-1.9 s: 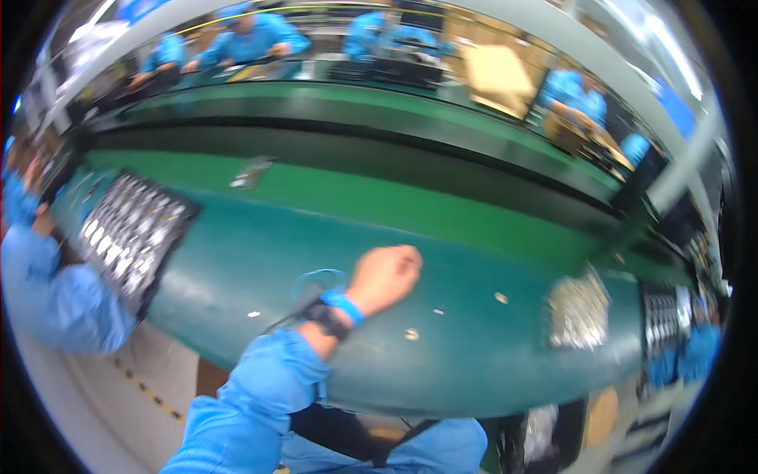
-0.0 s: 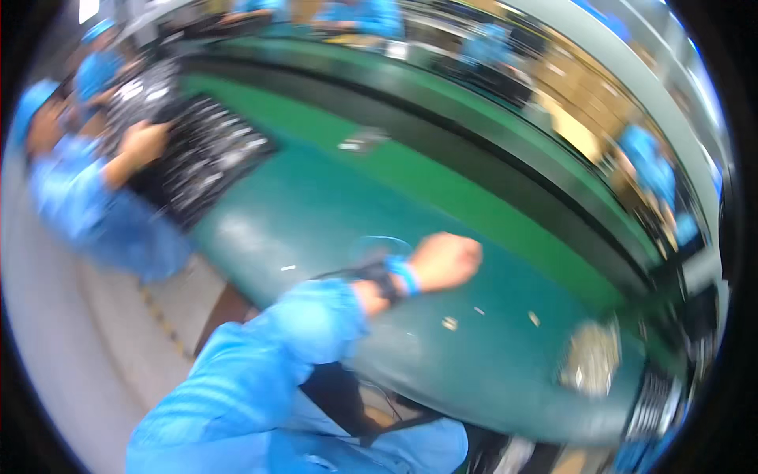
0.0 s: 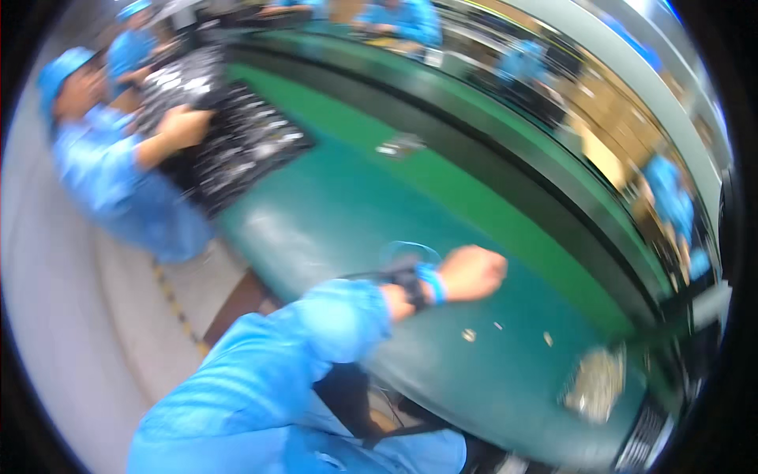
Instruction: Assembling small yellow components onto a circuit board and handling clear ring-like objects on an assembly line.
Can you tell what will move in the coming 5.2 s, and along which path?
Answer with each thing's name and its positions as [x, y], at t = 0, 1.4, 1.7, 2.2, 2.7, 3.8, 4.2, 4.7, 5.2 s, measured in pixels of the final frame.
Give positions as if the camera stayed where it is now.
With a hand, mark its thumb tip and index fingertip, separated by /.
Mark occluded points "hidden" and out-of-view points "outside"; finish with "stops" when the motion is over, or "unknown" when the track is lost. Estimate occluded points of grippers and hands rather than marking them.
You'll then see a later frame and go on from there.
small yellow ring component: hidden [592, 376] [592, 376] [594, 380] [593, 360] [510, 286] [508, 285] [504, 266] [508, 276]
small beige backing piece: hidden hidden hidden hidden hidden hidden hidden [499, 291] [491, 308]
left hand: [494, 276]/[496, 275] [481, 261]/[478, 260] [476, 258]/[472, 259] [477, 258]/[474, 258] [486, 255]/[485, 256] [508, 284]/[509, 283] [508, 284]/[509, 283] [506, 263]/[506, 264] [507, 267]/[511, 267]
right hand: [503, 397]/[501, 391] [588, 417]/[586, 420] [589, 387]/[593, 377] [586, 385]/[594, 378] [592, 361]/[597, 357] [512, 290]/[515, 287] [507, 293]/[513, 293] [497, 301]/[505, 301] [513, 293]/[526, 287]

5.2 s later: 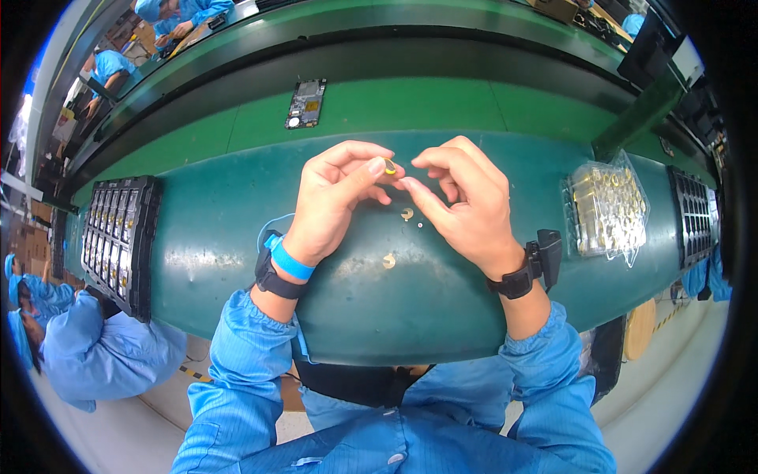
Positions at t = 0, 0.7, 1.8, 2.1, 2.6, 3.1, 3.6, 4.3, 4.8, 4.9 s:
black circuit board: [307, 103] [307, 103] [307, 103] [307, 103] [367, 93] [351, 99] [331, 91] [359, 157] [355, 211] [344, 216]
small yellow ring component: [390, 168] [397, 170] [408, 167] [423, 149] [434, 135] [682, 202] [596, 173] [441, 151] [415, 179] [421, 167]
left hand: [378, 160]/[390, 154] [387, 162]/[395, 166] [402, 176]/[412, 174] [369, 151]/[371, 145] [372, 111]/[368, 68] [351, 95]/[342, 67] [342, 93]/[344, 76] [389, 158]/[397, 129] [395, 183]/[401, 157] [395, 187]/[402, 163]
right hand: [412, 184]/[422, 166] [411, 183]/[410, 171] [415, 174]/[411, 163] [430, 154]/[427, 154] [439, 136]/[437, 139] [683, 209]/[683, 204] unknown

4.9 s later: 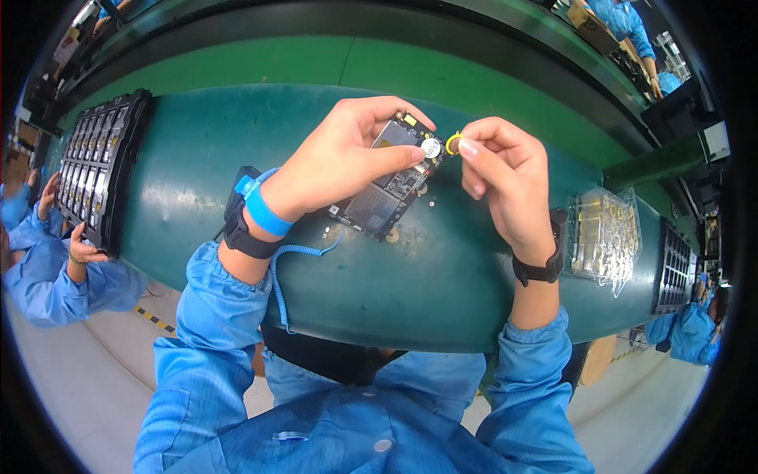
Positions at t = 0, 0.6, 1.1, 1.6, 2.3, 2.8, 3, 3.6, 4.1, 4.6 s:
black circuit board: [387, 177] [382, 183] [379, 183] [386, 179] [389, 178] [379, 177] [378, 178] [382, 179] [388, 175] [445, 118]
small yellow ring component: [455, 145] [424, 157] [424, 153] [423, 148] [426, 144] [422, 143] [421, 146] [424, 147] [427, 145] [492, 111]
left hand: [420, 158]/[431, 134] [422, 154]/[428, 152] [427, 157]/[428, 148] [428, 157]/[430, 146] [429, 155]/[433, 139] [424, 150]/[432, 132] [422, 148]/[429, 134] [426, 152]/[427, 138] [430, 156]/[432, 136] [405, 110]/[407, 95]
right hand: [461, 144]/[457, 142] [441, 153]/[435, 154] [439, 151]/[435, 151] [439, 150]/[434, 148] [440, 150]/[439, 140] [436, 152]/[432, 131] [440, 152]/[434, 133] [443, 151]/[432, 132] [445, 146]/[444, 124] [494, 105]/[484, 107]

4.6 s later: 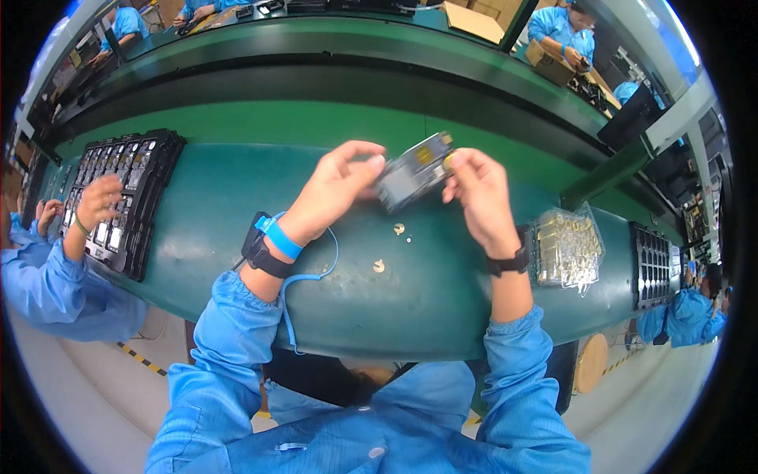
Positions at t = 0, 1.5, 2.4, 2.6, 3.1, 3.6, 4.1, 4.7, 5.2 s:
black circuit board: [416, 171] [506, 152] stops
small yellow ring component: [449, 162] [528, 167] stops
left hand: [384, 166]/[385, 154] [391, 217]/[397, 213] [502, 319]/[524, 299] [530, 377]/[563, 360] [525, 340]/[560, 332] [527, 348]/[564, 331] [515, 289]/[561, 246] [448, 191]/[452, 162] [372, 135]/[376, 139]
right hand: [454, 156]/[446, 158] [418, 189]/[421, 190] [427, 235]/[443, 217] [466, 218]/[478, 208] [433, 217]/[448, 211] [414, 221]/[427, 203] [408, 213]/[406, 185] [424, 180]/[426, 179] [403, 190]/[405, 189]

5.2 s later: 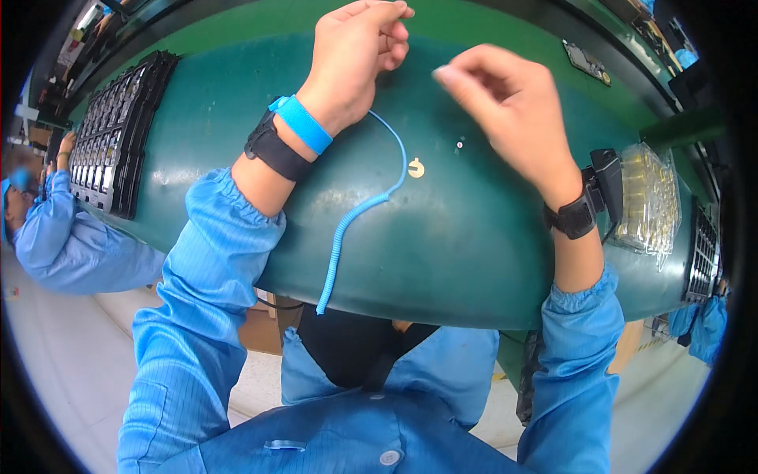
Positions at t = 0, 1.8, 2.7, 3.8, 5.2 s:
left hand: [404, 5]/[411, 14] [455, 76]/[440, 80] [496, 166]/[496, 146] [411, 61]/[412, 62] [446, 109]/[449, 104]
right hand: [453, 72]/[456, 74] [349, 181]/[336, 157] [307, 236]/[280, 171] [454, 47]/[456, 46] [452, 115]/[458, 118]

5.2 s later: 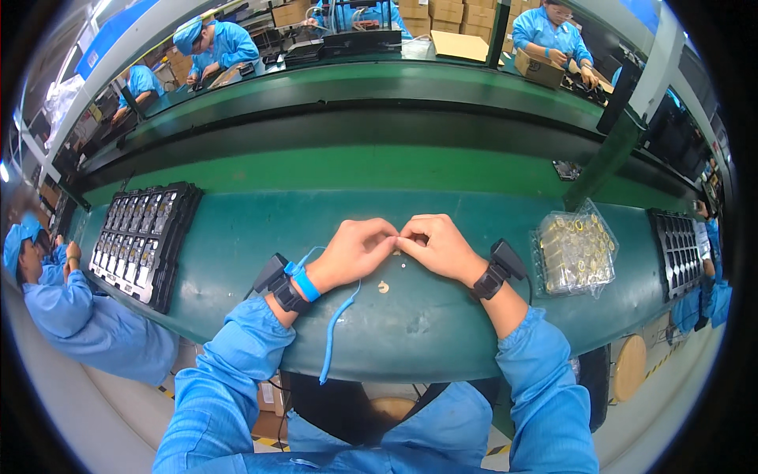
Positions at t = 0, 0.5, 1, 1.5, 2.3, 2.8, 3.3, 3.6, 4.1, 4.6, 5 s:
right hand: [399, 243]/[405, 243] [397, 243]/[403, 243] [397, 240]/[402, 238] [388, 238]/[397, 236] [389, 239]/[397, 237] [406, 227]/[412, 223] [589, 268]/[592, 265] [580, 266]/[583, 258] [596, 265]/[597, 253] [601, 252]/[600, 239] [589, 252]/[595, 240]

